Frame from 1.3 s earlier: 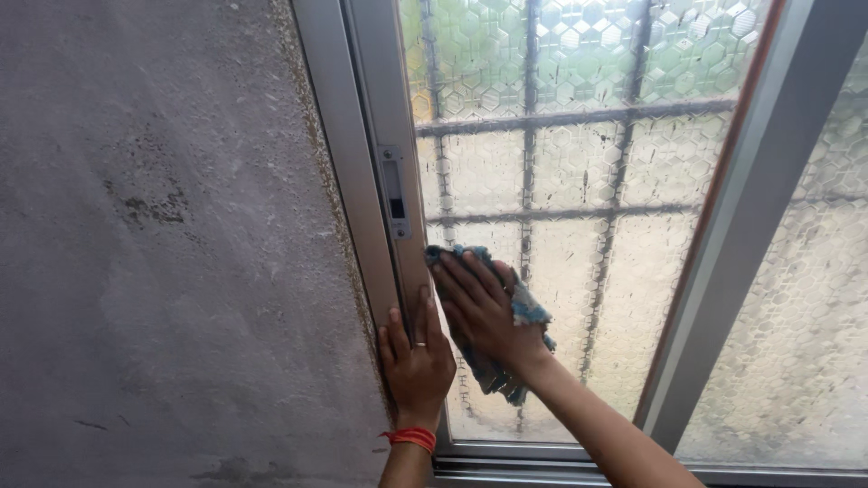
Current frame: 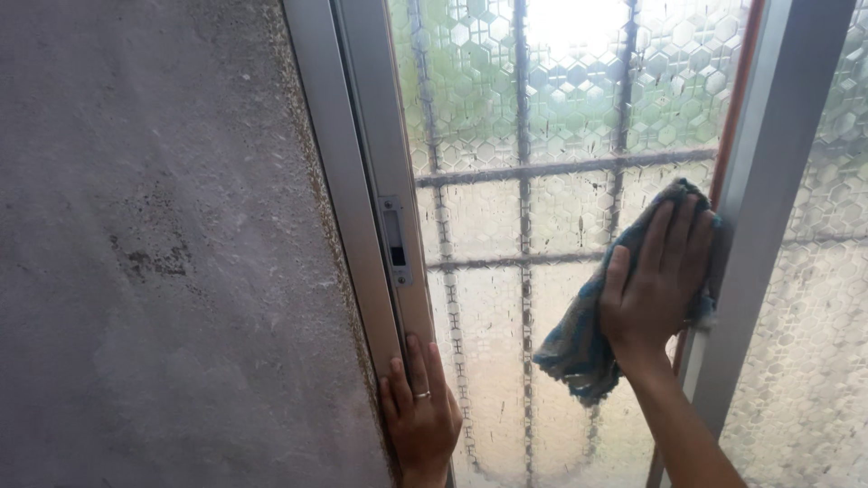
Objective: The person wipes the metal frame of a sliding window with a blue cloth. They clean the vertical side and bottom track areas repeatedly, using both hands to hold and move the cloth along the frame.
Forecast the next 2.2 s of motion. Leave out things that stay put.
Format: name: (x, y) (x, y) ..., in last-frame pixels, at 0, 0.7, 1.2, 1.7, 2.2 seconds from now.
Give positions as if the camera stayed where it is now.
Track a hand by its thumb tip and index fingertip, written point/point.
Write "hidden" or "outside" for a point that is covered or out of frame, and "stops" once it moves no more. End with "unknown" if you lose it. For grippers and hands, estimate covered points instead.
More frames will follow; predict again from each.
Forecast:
blue patterned cloth: (624, 296) (550, 278) (635, 257) (519, 198) (630, 125)
left hand: (440, 380)/(429, 345) (453, 382)/(431, 342) (465, 164)/(429, 105) (480, 186)/(463, 121) (489, 192)/(458, 124)
right hand: (616, 246)/(664, 200) (505, 242)/(520, 182) (625, 203)/(681, 146) (464, 159)/(453, 87) (589, 54)/(625, 20)

